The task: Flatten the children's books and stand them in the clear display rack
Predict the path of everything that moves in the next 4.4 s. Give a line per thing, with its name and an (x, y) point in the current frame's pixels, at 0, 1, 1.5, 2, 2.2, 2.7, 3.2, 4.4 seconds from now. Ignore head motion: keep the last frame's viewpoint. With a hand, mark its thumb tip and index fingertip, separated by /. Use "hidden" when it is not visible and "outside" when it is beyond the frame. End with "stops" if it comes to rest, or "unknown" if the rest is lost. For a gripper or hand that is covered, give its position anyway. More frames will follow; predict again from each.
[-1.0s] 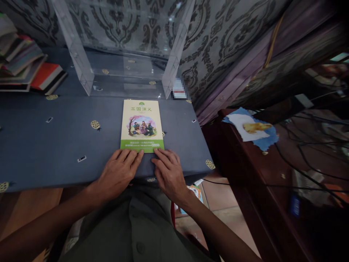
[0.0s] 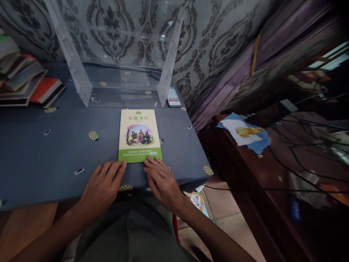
cream and green children's book: (140, 135) (139, 136) (139, 138) (141, 136) (139, 132) (128, 119) stops
left hand: (117, 174)/(125, 162) (128, 138)/(128, 127) (129, 120)/(127, 113) (134, 122)/(132, 116) (128, 118)/(127, 112) (111, 106)/(106, 97) (129, 122)/(122, 107) (128, 118)/(124, 111)
right hand: (149, 175)/(139, 171) (144, 135)/(142, 125) (144, 122)/(142, 114) (146, 120)/(148, 109) (148, 116)/(156, 104) (146, 116)/(139, 119) (144, 122)/(140, 122) (143, 123)/(141, 122)

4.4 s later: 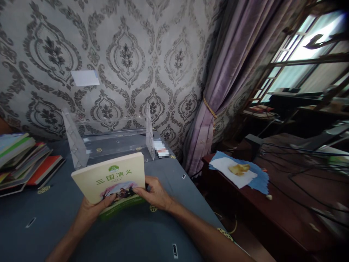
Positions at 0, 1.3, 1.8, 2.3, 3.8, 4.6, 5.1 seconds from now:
cream and green children's book: (116, 188) (115, 188) (116, 185) (117, 185) (123, 150) (124, 142) (127, 101)
left hand: (115, 191)/(114, 178) (114, 192)/(114, 180) (105, 194)/(104, 189) (104, 194)/(103, 187) (104, 153)/(112, 150) (106, 141)/(112, 141) (107, 104)/(108, 97)
right hand: (133, 189)/(131, 186) (132, 189)/(130, 184) (134, 183)/(133, 181) (134, 183)/(132, 181) (142, 149)/(139, 152) (142, 131)/(138, 132) (145, 95)/(143, 99)

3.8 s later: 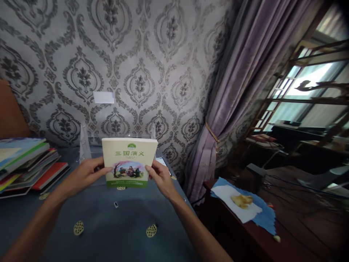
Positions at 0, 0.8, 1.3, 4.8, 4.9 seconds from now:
cream and green children's book: (128, 165) (130, 157) (138, 122) (141, 115) (141, 115)
left hand: (112, 166)/(118, 163) (115, 155)/(119, 155) (121, 123)/(122, 117) unknown
right hand: (146, 166)/(142, 168) (148, 150)/(143, 150) (154, 120)/(152, 122) (153, 112)/(153, 113) (153, 112)/(153, 114)

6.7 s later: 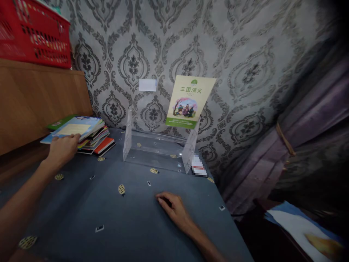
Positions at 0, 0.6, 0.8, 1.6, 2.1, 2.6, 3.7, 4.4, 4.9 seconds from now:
blue fairy-tale book: (72, 130) (78, 151) (78, 159) (98, 191) (131, 199) (149, 206) (151, 200) (153, 206) (150, 208)
left hand: (74, 141)/(79, 138) (90, 163)/(90, 159) (91, 171)/(92, 168) (97, 168)/(91, 165) (115, 186)/(107, 183) (135, 190)/(136, 183) (138, 225)/(146, 214) (149, 231)/(147, 218) (126, 183)/(133, 180)
right hand: (158, 197)/(153, 200) (158, 199)/(153, 201) (158, 199)/(154, 200) (158, 200)/(153, 201) (163, 194)/(158, 190) (164, 193)/(160, 193) (170, 189)/(166, 190) (170, 191)/(166, 188) (162, 195)/(157, 192)

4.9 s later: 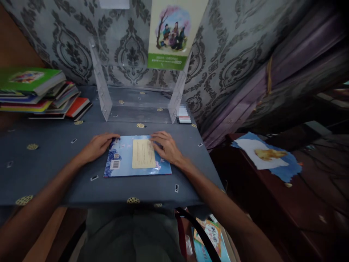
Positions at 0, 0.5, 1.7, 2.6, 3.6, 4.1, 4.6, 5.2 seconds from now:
blue fairy-tale book: (139, 155) (137, 156) (136, 154) (138, 156) (138, 154) (140, 144) (131, 137) (138, 151)
left hand: (112, 141)/(120, 138) (112, 136)/(117, 132) (111, 134)/(115, 132) (119, 150)/(122, 143) (132, 174)/(139, 164) (124, 155)/(129, 153) (111, 133)/(113, 139) (118, 134)/(119, 138)
right hand: (150, 144)/(146, 142) (109, 187)/(100, 179) (114, 154)/(112, 143) (152, 146)/(149, 137) (156, 180)/(154, 156) (160, 145)/(160, 139) (153, 126)/(151, 128) (150, 135)/(155, 141)

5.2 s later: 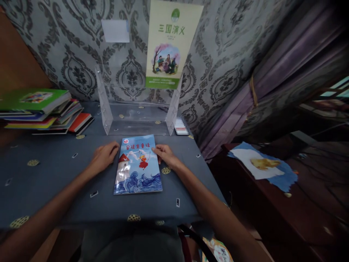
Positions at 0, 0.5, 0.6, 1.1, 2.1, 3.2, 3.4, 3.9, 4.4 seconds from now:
left hand: (118, 148)/(119, 151) (122, 144)/(125, 141) (122, 144)/(125, 141) (120, 143)/(126, 142) (122, 143)/(125, 142) (151, 158)/(155, 153) (153, 173)/(160, 168) (149, 191)/(164, 189) (148, 191)/(163, 191)
right hand: (149, 148)/(155, 154) (148, 148)/(147, 150) (139, 151)/(139, 151) (121, 155)/(120, 147) (151, 145)/(147, 141) (155, 138)/(150, 135) (155, 138)/(150, 136) (153, 140)/(149, 137) (150, 145)/(147, 140)

